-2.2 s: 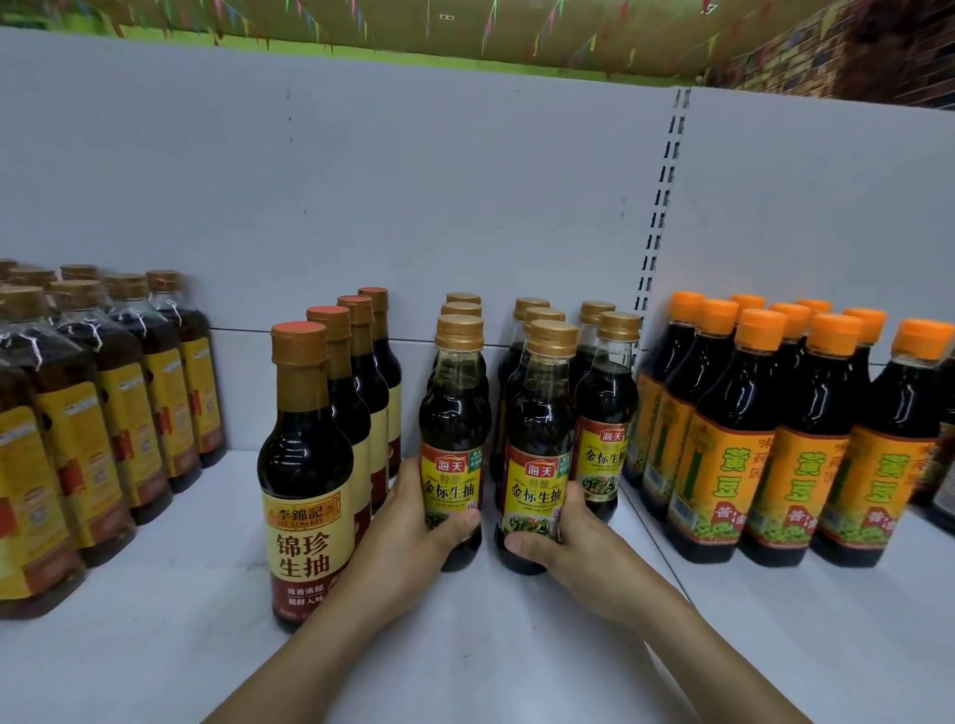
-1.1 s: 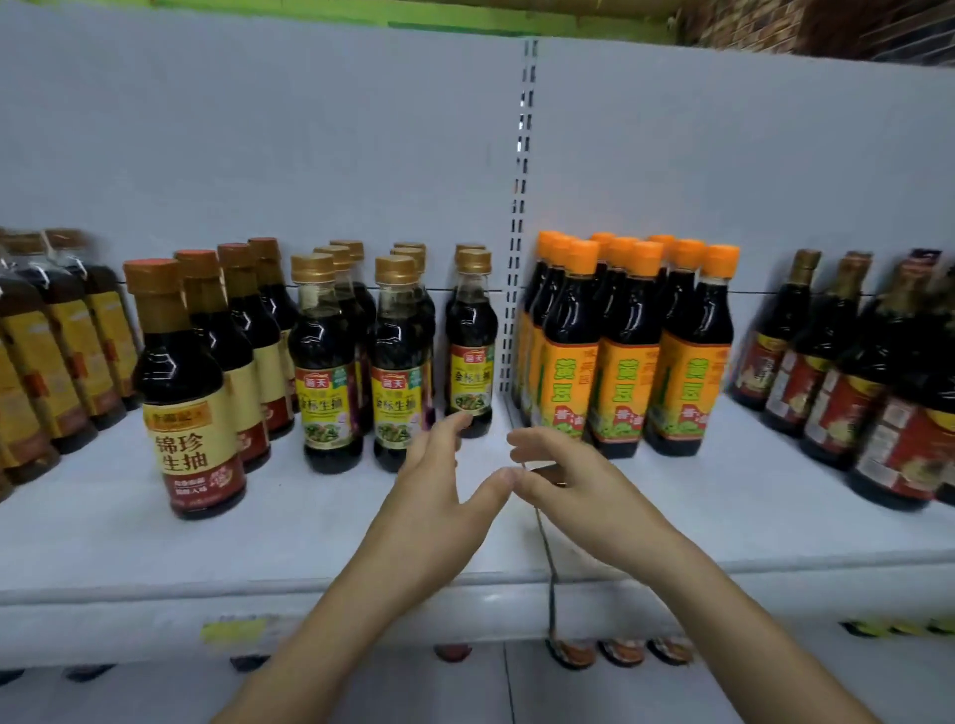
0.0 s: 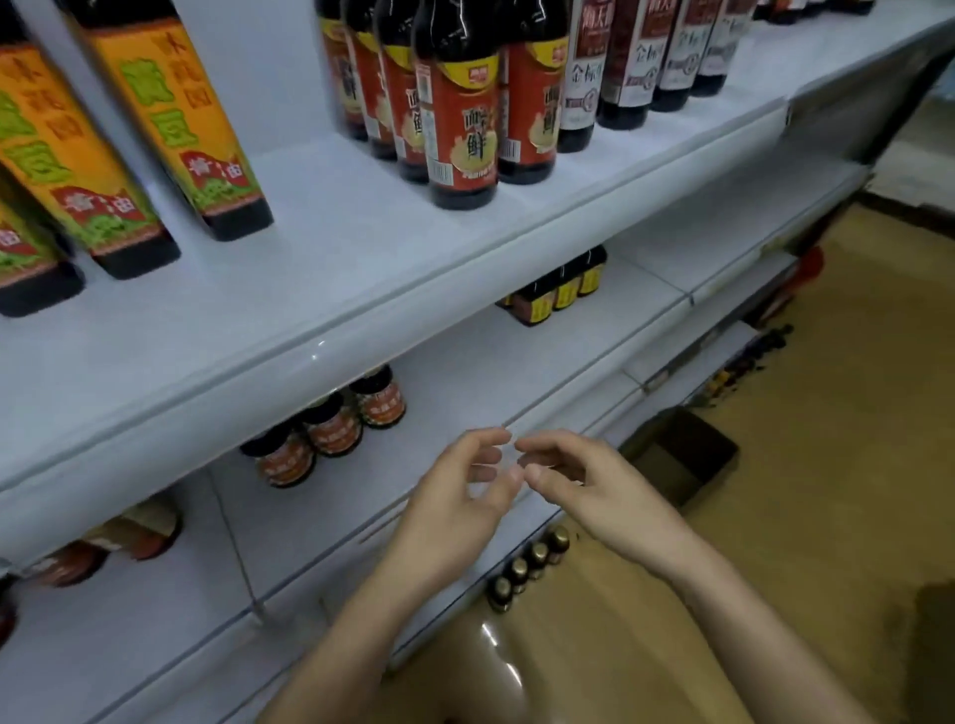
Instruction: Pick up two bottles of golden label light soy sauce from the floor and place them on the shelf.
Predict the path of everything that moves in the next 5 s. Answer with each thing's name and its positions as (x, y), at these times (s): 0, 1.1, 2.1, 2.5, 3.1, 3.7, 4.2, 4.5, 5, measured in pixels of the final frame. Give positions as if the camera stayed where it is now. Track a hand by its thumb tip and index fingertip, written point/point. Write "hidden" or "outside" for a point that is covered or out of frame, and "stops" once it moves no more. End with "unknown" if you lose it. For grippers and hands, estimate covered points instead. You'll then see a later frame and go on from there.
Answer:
gold-capped light soy sauce bottle: (500, 594) (500, 594) (500, 594) (504, 593) (504, 600) (506, 603) (508, 615) (508, 647) (527, 640)
gold-capped light soy sauce bottle: (516, 575) (516, 575) (517, 573) (518, 576) (522, 585) (531, 601) (532, 616) (537, 655) (573, 661)
left hand: (518, 466)/(514, 433) (522, 595)/(520, 576) (511, 591)/(511, 576) (509, 602)/(508, 583) (513, 584)/(508, 573) (512, 570)/(519, 574) (509, 571)/(515, 583) (516, 600)/(521, 613) (544, 582)/(550, 601)
right hand: (525, 466)/(513, 443) (524, 589)/(518, 581) (518, 582)/(514, 553) (517, 581)/(514, 563) (517, 578)/(520, 570) (522, 563)/(520, 570) (528, 561)/(518, 578) (537, 595)/(525, 615) (568, 577)/(552, 604)

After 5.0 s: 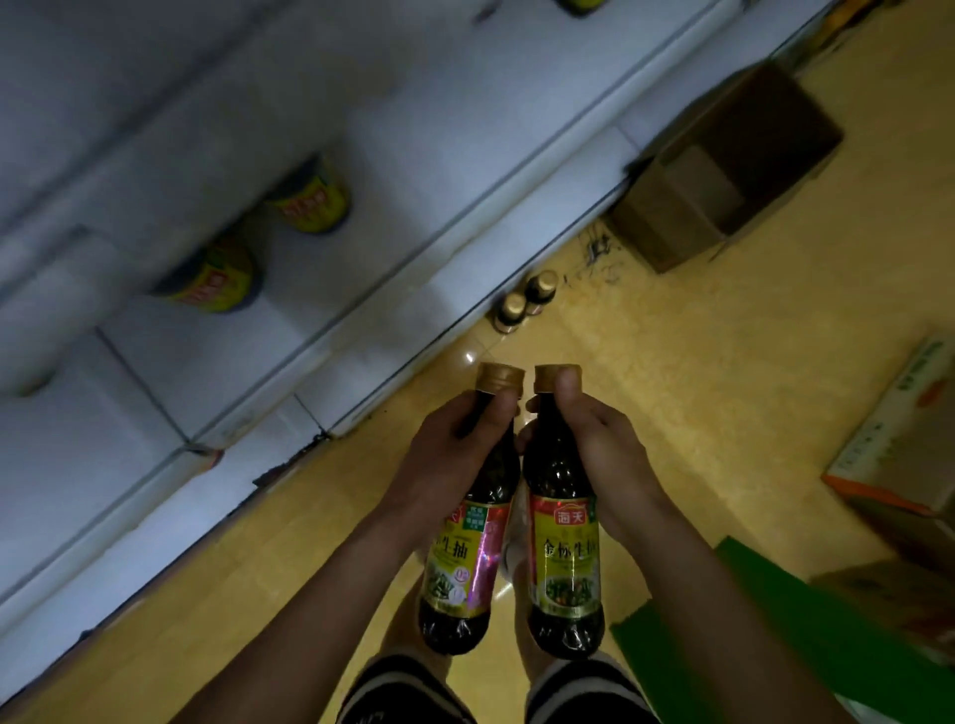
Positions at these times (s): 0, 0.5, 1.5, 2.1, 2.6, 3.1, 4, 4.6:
gold-capped light soy sauce bottle: (563, 515) (801, 668) hidden hidden hidden hidden hidden hidden

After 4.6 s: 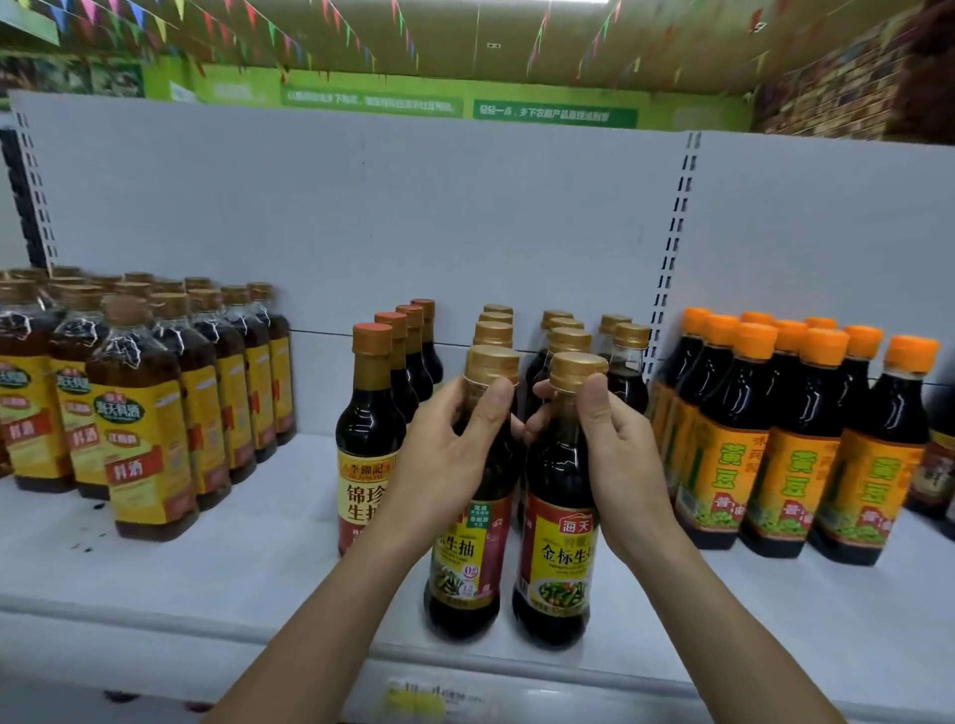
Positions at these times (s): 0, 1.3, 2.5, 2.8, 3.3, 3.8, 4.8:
gold-capped light soy sauce bottle: (475, 496) (474, 489) (483, 465) stops
gold-capped light soy sauce bottle: (561, 503) (560, 494) (554, 470) stops
left hand: (505, 381)/(519, 402) (506, 595)/(458, 477) (506, 561)/(466, 460) (510, 552)/(467, 457) (507, 550)/(471, 475) (507, 548)/(472, 473) (497, 528)/(461, 512)
right hand: (592, 369)/(536, 390) (516, 599)/(551, 547) (518, 550)/(551, 492) (519, 545)/(553, 491) (522, 552)/(538, 513) (521, 555)/(542, 524) (534, 549)/(546, 510)

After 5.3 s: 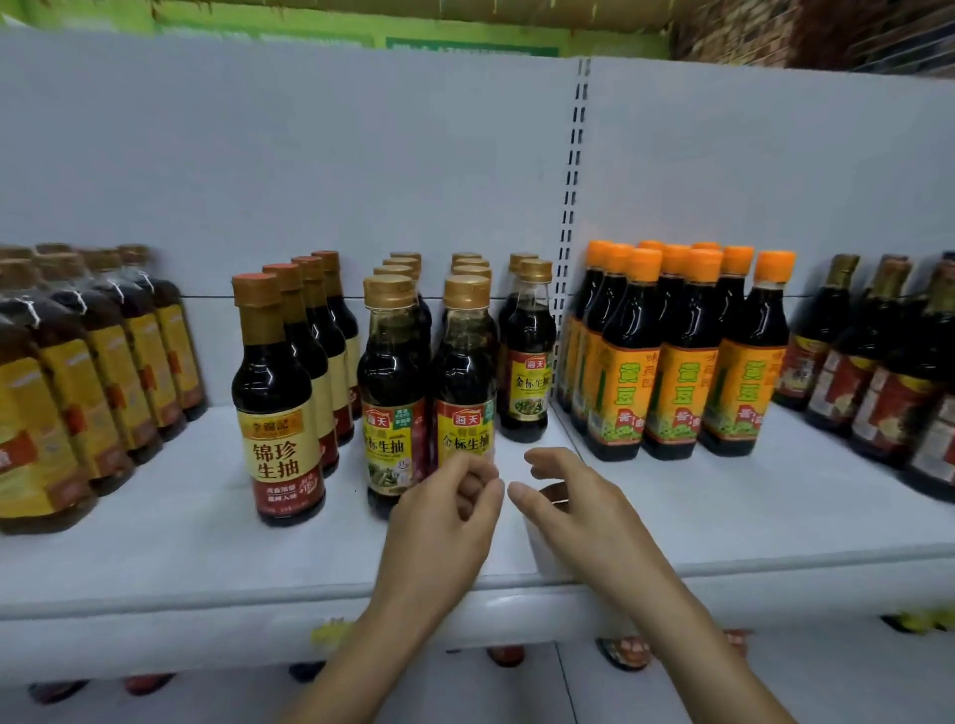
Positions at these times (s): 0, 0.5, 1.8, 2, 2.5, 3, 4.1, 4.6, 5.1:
left hand: (499, 482)/(500, 482) (732, 505)/(738, 484) outside outside outside outside outside outside outside
right hand: (513, 478)/(525, 442) (740, 506)/(731, 470) outside outside outside outside outside outside outside

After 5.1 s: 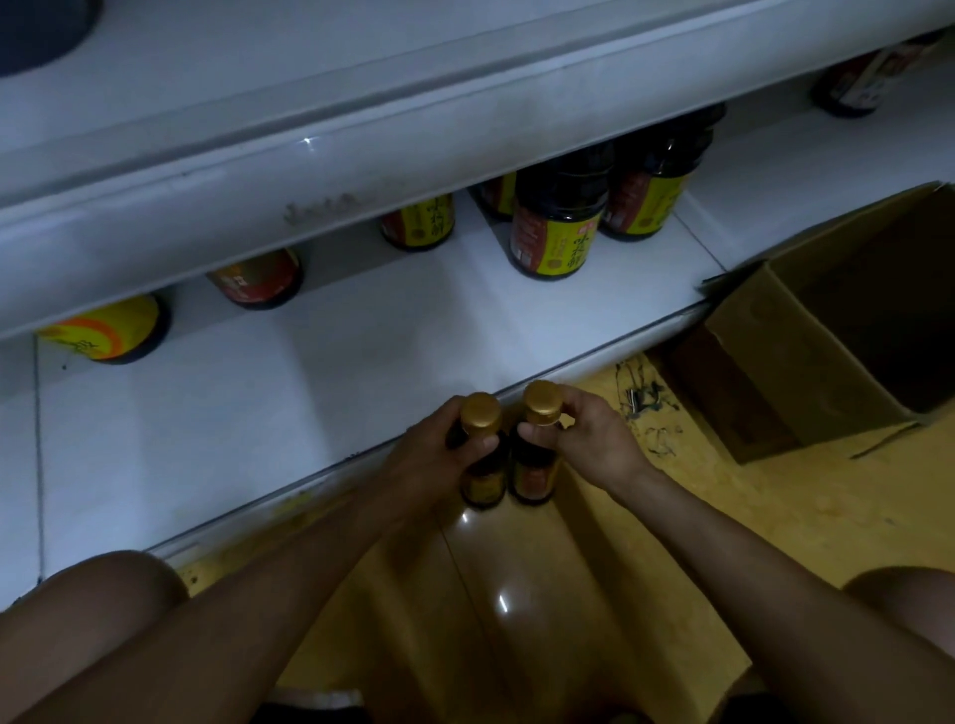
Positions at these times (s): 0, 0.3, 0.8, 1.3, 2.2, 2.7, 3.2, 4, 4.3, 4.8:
gold-capped light soy sauce bottle: (480, 452) (478, 460) (474, 501) (469, 551) hidden hidden hidden hidden hidden hidden
gold-capped light soy sauce bottle: (537, 443) (545, 448) (554, 484) (566, 514) hidden hidden hidden hidden hidden hidden
left hand: (499, 433)/(494, 407) (485, 386)/(493, 381) (496, 368)/(521, 396) (480, 380)/(509, 428) unknown
right hand: (519, 428)/(525, 403) (527, 396)/(526, 385) (552, 355)/(530, 390) (544, 364)/(521, 399) unknown

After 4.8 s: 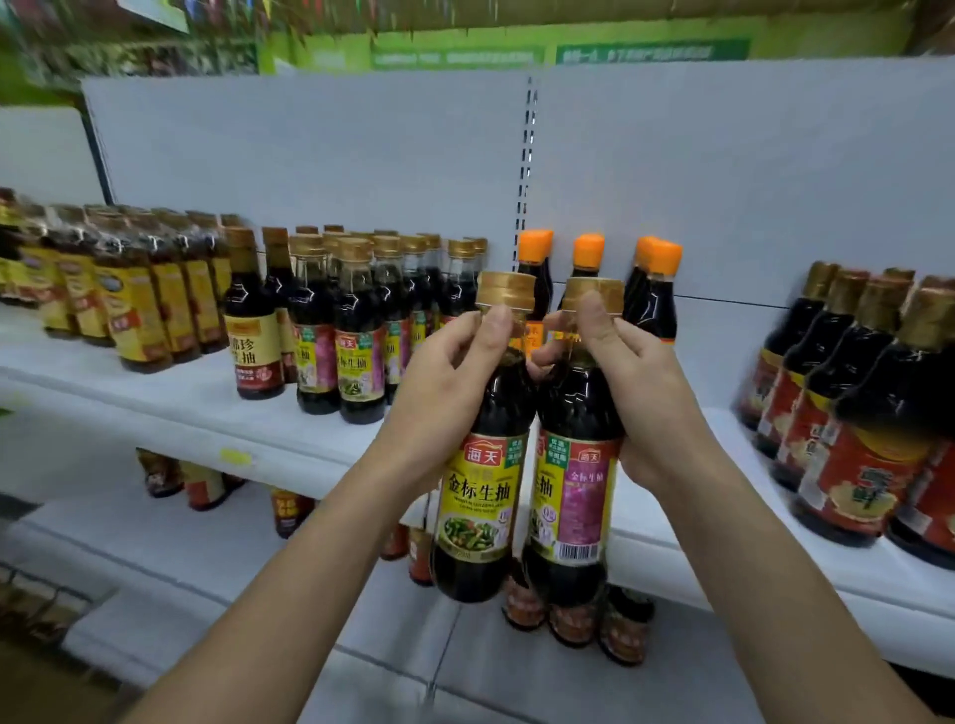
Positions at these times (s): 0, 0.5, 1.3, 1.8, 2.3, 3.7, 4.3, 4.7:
gold-capped light soy sauce bottle: (486, 442) (398, 354) (386, 345) (393, 350) (394, 352) (389, 352) (394, 352) (422, 351)
gold-capped light soy sauce bottle: (576, 445) (365, 321) (340, 284) (294, 266) (332, 280) (362, 284) (352, 268) (352, 268)
left hand: (503, 306)/(526, 346) (413, 246)/(445, 264) (391, 273)/(416, 282) (415, 378)/(395, 320) (406, 386)/(396, 356) (393, 387)/(394, 354) (394, 386)/(397, 363) (420, 375)/(417, 347)
right hand: (585, 298)/(546, 328) (472, 240)/(463, 273) (432, 263)/(433, 284) (427, 412)/(449, 357) (421, 405)/(446, 372) (422, 386)/(459, 372) (437, 400)/(469, 380) (421, 431)/(421, 390)

